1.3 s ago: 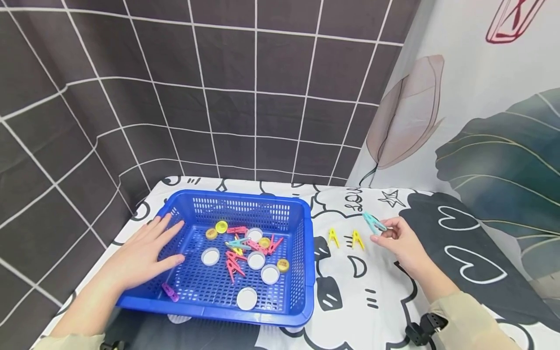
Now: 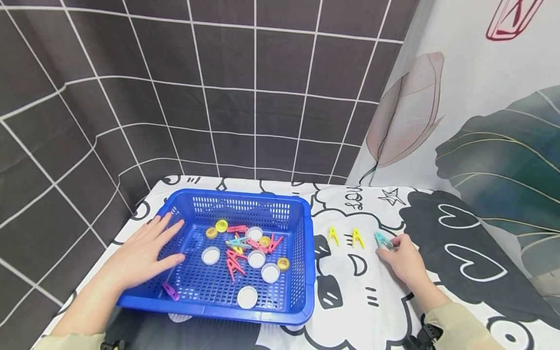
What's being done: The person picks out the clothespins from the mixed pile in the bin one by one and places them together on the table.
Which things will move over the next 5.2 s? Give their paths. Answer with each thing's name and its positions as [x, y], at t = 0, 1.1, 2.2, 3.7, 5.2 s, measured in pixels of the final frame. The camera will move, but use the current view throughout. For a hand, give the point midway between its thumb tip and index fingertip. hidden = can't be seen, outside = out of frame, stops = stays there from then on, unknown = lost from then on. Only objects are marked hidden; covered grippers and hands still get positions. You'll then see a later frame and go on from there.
right hand: [391, 249] [388, 243] [316, 216] [243, 252] [192, 290]

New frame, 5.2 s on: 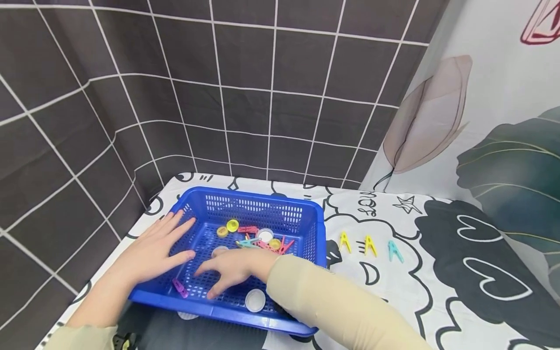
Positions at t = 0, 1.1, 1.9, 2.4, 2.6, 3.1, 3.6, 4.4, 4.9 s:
purple clothespin: [179, 288] [179, 288] [185, 285] [186, 284] [186, 284] [189, 283] [192, 285] [231, 259] [256, 236]
right hand: [202, 288] [180, 294] [186, 290] [186, 291] [185, 291] [183, 290] [190, 292] [231, 269] [254, 243]

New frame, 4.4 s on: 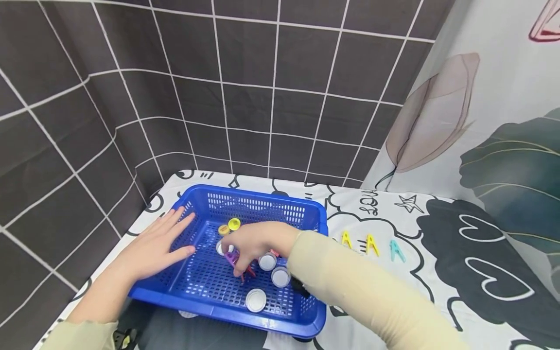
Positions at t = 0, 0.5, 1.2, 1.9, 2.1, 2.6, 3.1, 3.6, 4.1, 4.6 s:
purple clothespin: [232, 258] [257, 235] [291, 223] [330, 212] [344, 212] [373, 217] [397, 230] [414, 242] [417, 249] [418, 252]
right hand: [232, 267] [255, 242] [288, 226] [329, 216] [343, 216] [373, 221] [395, 233] [413, 246] [415, 253] [416, 256]

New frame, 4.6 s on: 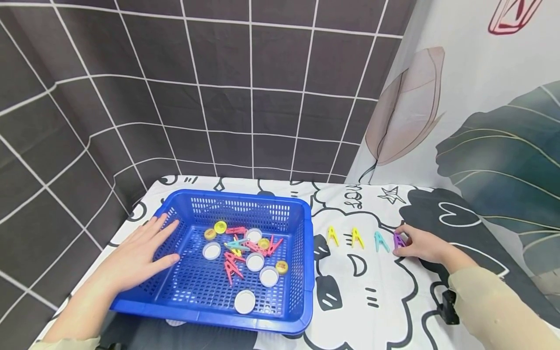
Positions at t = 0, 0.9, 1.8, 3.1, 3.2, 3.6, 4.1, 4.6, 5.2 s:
right hand: [399, 245] [397, 235] [320, 210] [275, 224] [273, 226] [270, 235] [267, 242] [257, 249] [250, 246]

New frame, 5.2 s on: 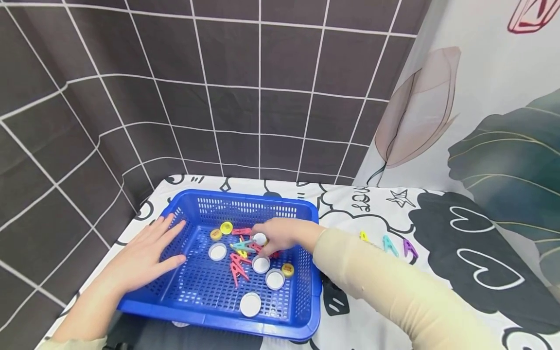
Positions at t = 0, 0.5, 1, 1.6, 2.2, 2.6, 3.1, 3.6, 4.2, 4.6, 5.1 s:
light blue clothespin: [242, 246] [242, 246] [242, 246] [242, 246] [242, 246] [242, 246] [242, 246] [237, 245] [240, 228] [263, 208] [314, 188]
right hand: [256, 248] [255, 246] [254, 246] [264, 254] [244, 236] [243, 236] [248, 249] [240, 249] [243, 231] [269, 211] [319, 191]

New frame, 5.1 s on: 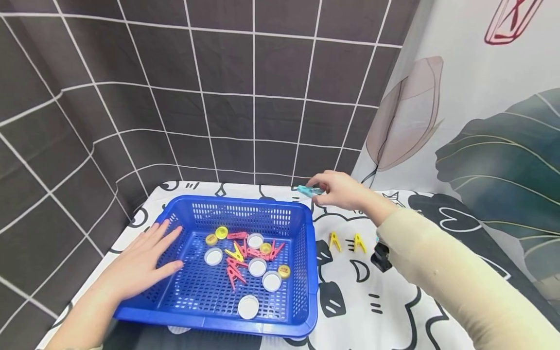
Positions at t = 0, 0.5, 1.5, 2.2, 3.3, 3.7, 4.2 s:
light blue clothespin: [309, 191] [335, 194] [341, 251] [339, 262] stops
right hand: [313, 194] [339, 195] [344, 255] [340, 269] [344, 263] [339, 230] [309, 211]

